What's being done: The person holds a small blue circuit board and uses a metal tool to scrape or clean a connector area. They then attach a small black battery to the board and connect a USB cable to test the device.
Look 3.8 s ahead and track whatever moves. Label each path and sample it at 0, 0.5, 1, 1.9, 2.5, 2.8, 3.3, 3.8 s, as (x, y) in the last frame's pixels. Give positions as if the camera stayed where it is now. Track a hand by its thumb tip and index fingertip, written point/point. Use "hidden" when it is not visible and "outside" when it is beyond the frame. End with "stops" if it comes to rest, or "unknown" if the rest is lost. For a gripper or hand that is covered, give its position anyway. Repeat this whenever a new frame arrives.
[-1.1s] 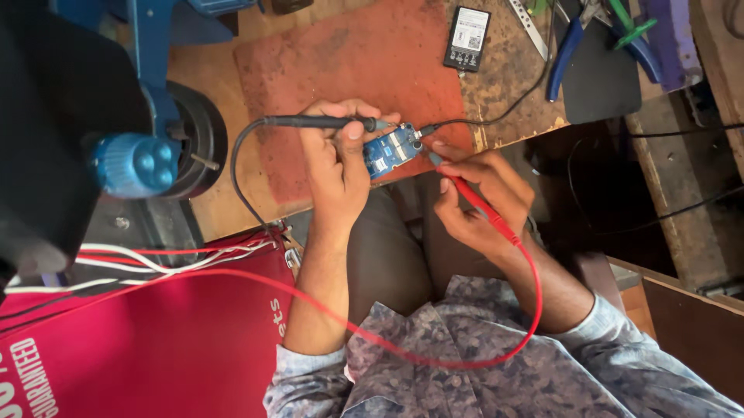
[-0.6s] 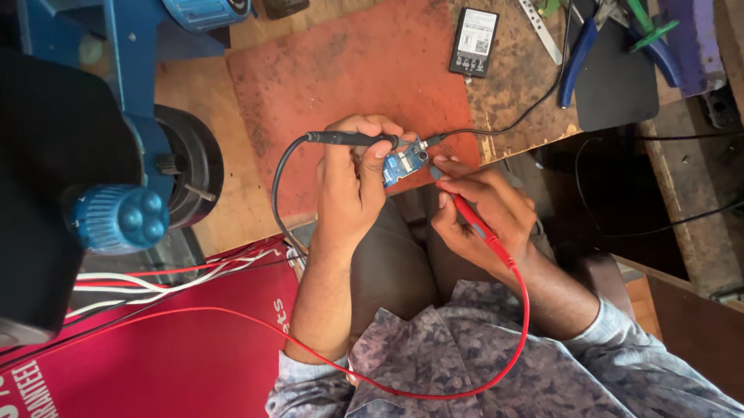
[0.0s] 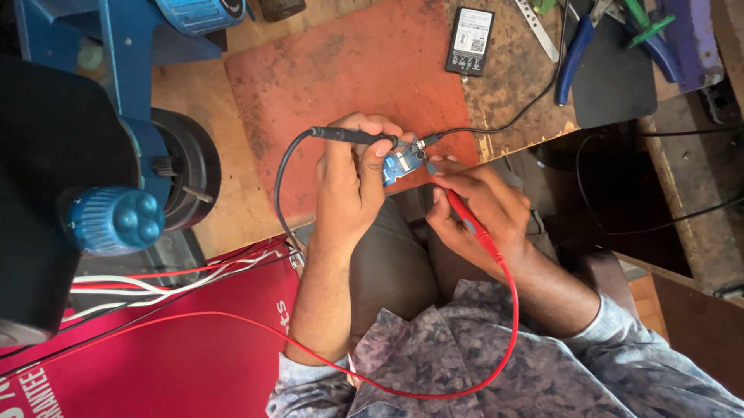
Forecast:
black multimeter probe: (355, 137) (362, 133) (367, 111) (379, 92) (372, 117) (366, 128) (351, 134) (262, 353)
red multimeter probe: (464, 212) (459, 215) (458, 217) (449, 228) (451, 212) (449, 211) (465, 242) (385, 365)
left hand: (380, 141)/(374, 126) (387, 140)/(381, 126) (391, 123)/(380, 107) (406, 122)/(387, 102) (395, 130)/(373, 106) (392, 140)/(367, 113) (378, 148)/(365, 123) (273, 341)/(264, 333)
right hand: (439, 186)/(442, 173) (433, 187)/(440, 176) (434, 188)/(439, 177) (429, 194)/(432, 184) (437, 195)/(433, 193) (440, 198)/(436, 196) (439, 212)/(448, 213) (366, 361)/(355, 355)

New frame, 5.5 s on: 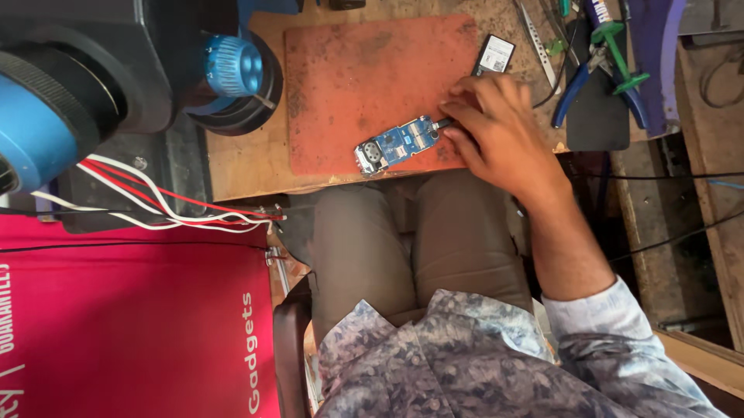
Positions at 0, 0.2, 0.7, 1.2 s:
small blue circuit board: (396, 144) (396, 144) (426, 147) (437, 142)
black USB cable: (541, 102) (535, 107) (539, 118) (546, 92)
left hand: (171, 122)/(60, 81) (200, 235)/(68, 217) (433, 168)/(421, 112) (447, 164)/(439, 112)
right hand: (448, 131)/(445, 106) (444, 135)/(444, 120) (454, 151)/(453, 131) (465, 152)/(472, 130)

